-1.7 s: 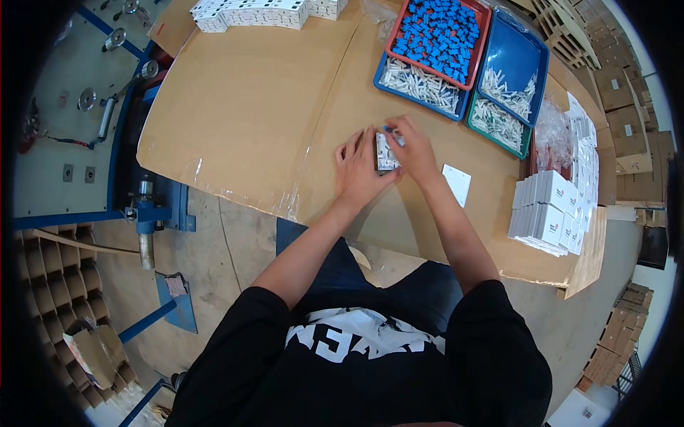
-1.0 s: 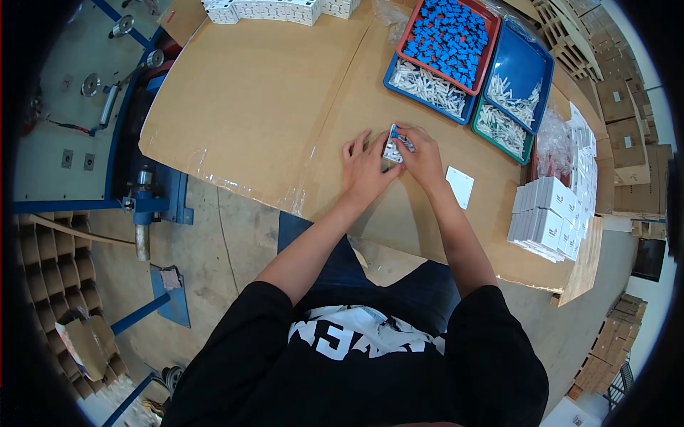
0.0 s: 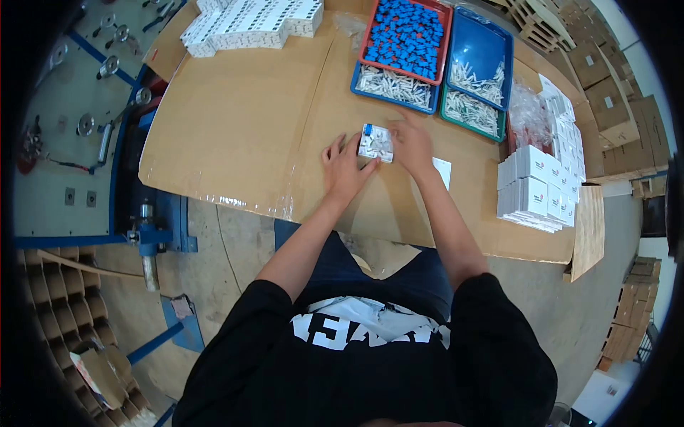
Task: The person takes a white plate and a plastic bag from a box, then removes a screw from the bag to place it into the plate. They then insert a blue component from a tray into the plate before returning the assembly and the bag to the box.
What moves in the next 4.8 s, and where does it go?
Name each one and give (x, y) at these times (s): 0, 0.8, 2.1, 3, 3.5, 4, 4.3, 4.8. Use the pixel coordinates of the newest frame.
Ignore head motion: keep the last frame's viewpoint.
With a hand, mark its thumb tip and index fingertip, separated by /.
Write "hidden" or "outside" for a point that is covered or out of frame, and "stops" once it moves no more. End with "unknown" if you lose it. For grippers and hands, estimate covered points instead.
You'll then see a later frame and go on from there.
small white box base with parts: (376, 144) (397, 167) (371, 220) (372, 211) (411, 230) (410, 206) (404, 237) (371, 229)
white square box lid: (440, 174) (450, 191) (376, 206) (376, 200) (407, 222) (403, 202) (395, 230) (372, 229)
small blue component: (368, 130) (395, 143) hidden hidden hidden hidden hidden hidden
left hand: (377, 162)/(359, 135) (400, 180)/(374, 144) (357, 183)/(383, 175) (361, 189)/(378, 175) (412, 228)/(420, 196) (383, 200)/(380, 189) (392, 224)/(399, 206) (374, 212)/(380, 205)
right hand: (391, 134)/(393, 127) (461, 185)/(468, 180) (370, 207)/(384, 185) (365, 214)/(377, 189) (435, 185)/(412, 203) (408, 205)/(412, 194) (391, 227)/(393, 213) (380, 220)/(382, 212)

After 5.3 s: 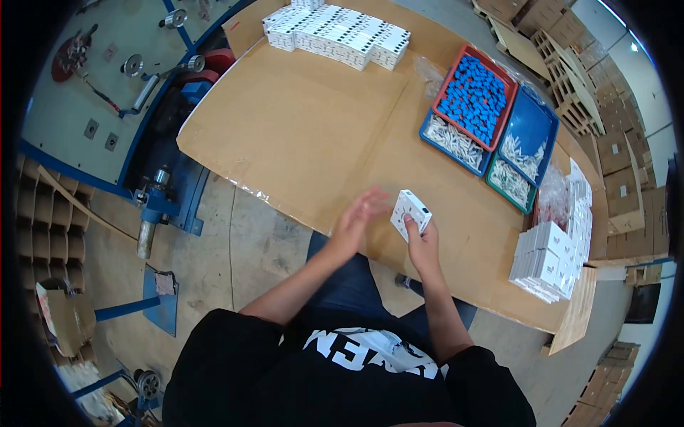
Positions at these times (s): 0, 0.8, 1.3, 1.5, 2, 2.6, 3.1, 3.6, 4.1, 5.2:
small white box base with parts: (411, 215) (296, 8) outside outside outside hidden hidden hidden hidden hidden
white square box lid: (409, 217) (295, 10) outside outside outside hidden hidden hidden hidden hidden
white box with logo: hidden hidden hidden hidden hidden hidden (586, 274) (580, 269) (596, 281) (438, 251)
left hand: (373, 208)/(380, 190) (275, 136)/(268, 120) (277, 133)/(269, 117) (277, 134)/(270, 116) (279, 136)/(273, 119) (278, 139)/(277, 125) (432, 257)/(438, 239) (429, 255)/(435, 239) (430, 257)/(436, 239) (435, 237)/(444, 243)
right hand: (406, 217)/(406, 208) (307, 11)/(314, 1) (303, 0)/outside (303, 2)/outside (353, 143)/(354, 137) (461, 267)/(463, 262) (567, 305)/(567, 305) (573, 271)/(573, 274) (590, 289)/(597, 288) (430, 260)/(446, 234)

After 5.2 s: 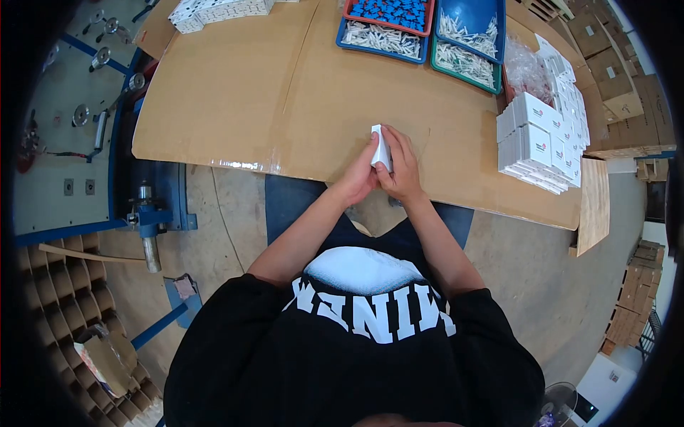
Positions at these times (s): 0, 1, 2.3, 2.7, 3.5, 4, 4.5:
white box with logo: (381, 148) (382, 148) (377, 149) (383, 146) (396, 152) (391, 157) (391, 163)
left hand: (374, 135)/(393, 140) (376, 134)/(391, 139) (369, 135)/(380, 130) (378, 139)/(386, 125) (395, 156)/(390, 124) (398, 181)/(389, 127) (392, 184)/(387, 138)
right hand: (374, 161)/(385, 128) (384, 160)/(388, 131) (381, 157)/(384, 132) (383, 160)/(391, 136) (408, 143)/(393, 141) (392, 153)/(381, 144) (393, 166)/(385, 147)

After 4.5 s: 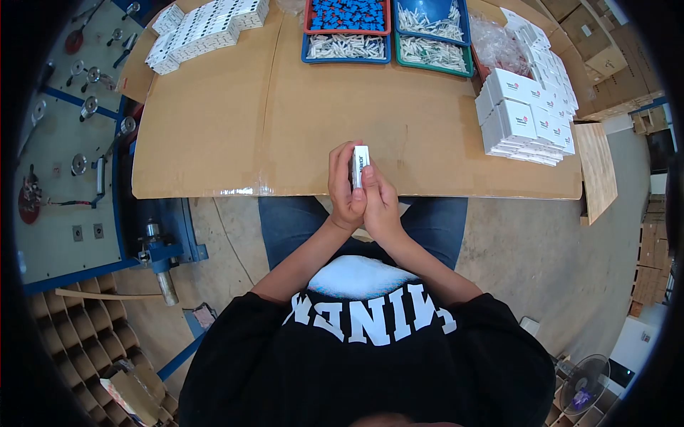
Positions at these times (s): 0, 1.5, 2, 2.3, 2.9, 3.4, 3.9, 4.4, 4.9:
white box with logo: (360, 168) (368, 165) (368, 176) (376, 168) (355, 163) (356, 166) (355, 169) (372, 166) (363, 171)
left hand: (362, 187)/(354, 144) (339, 144)/(363, 134) (350, 157)/(374, 157) (365, 160)/(387, 159) (346, 153)/(367, 153) (346, 156)/(366, 156) (348, 161)/(366, 160) (378, 192)/(354, 138) (357, 161)/(363, 138)
right hand: (365, 170)/(357, 152) (368, 188)/(390, 137) (360, 202)/(367, 154) (379, 185)/(374, 147) (366, 185)/(362, 153) (364, 181)/(363, 156) (365, 182)/(362, 158) (390, 149)/(374, 148) (362, 186)/(371, 147)

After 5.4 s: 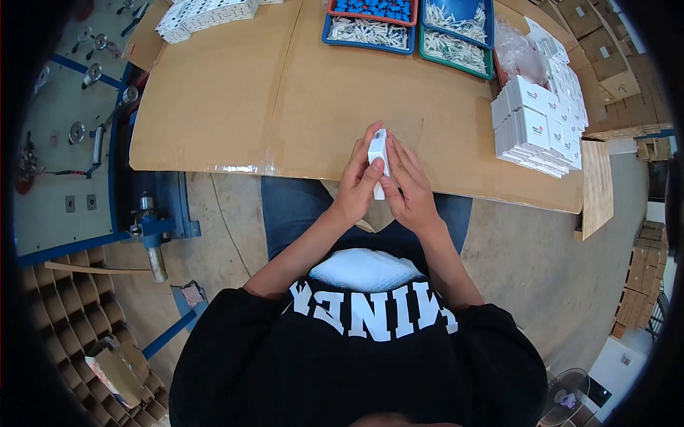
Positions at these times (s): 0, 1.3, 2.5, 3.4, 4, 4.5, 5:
white box with logo: (378, 161) (375, 167) (367, 151) (394, 161) (378, 153) (376, 156) (377, 159)
left hand: (382, 159)/(378, 126) (386, 199)/(374, 135) (362, 147)/(367, 120) (381, 147)/(398, 147) (371, 144)/(389, 148) (370, 148)/(388, 151) (373, 151)/(390, 154)
right hand: (379, 178)/(387, 142) (373, 159)/(366, 148) (390, 167)/(395, 145) (398, 177)/(395, 141) (383, 176)/(388, 144) (382, 172)/(386, 148) (390, 174)/(389, 150)

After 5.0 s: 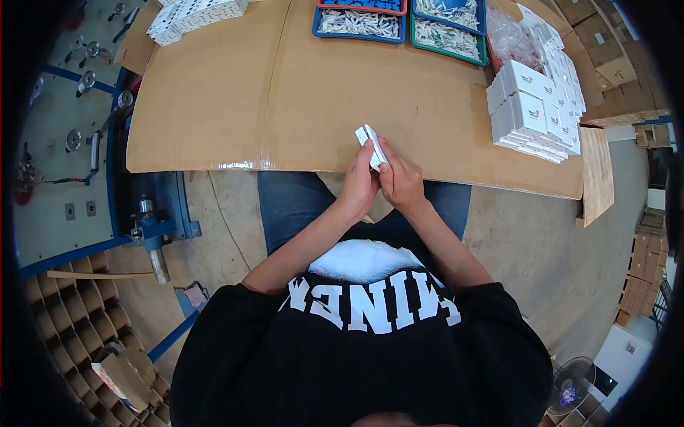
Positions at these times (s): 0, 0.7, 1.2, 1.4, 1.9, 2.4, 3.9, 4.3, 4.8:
white box with logo: (371, 147) (388, 144) (375, 151) (375, 153) (377, 148) (379, 150) (359, 137) (381, 156) (381, 156)
left hand: (367, 140)/(384, 143) (383, 153)/(376, 113) (362, 133)/(381, 122) (363, 137)/(382, 125) (367, 135)/(377, 117) (391, 166)/(379, 117) (349, 137)/(358, 111) (361, 134)/(393, 136) (364, 137)/(389, 138)
right hand: (384, 162)/(383, 138) (393, 147)/(393, 123) (372, 162)/(386, 126) (374, 163)/(386, 126) (379, 156)/(387, 123) (382, 139)/(370, 130) (376, 158)/(387, 132) (371, 180)/(379, 132) (382, 177)/(384, 133)

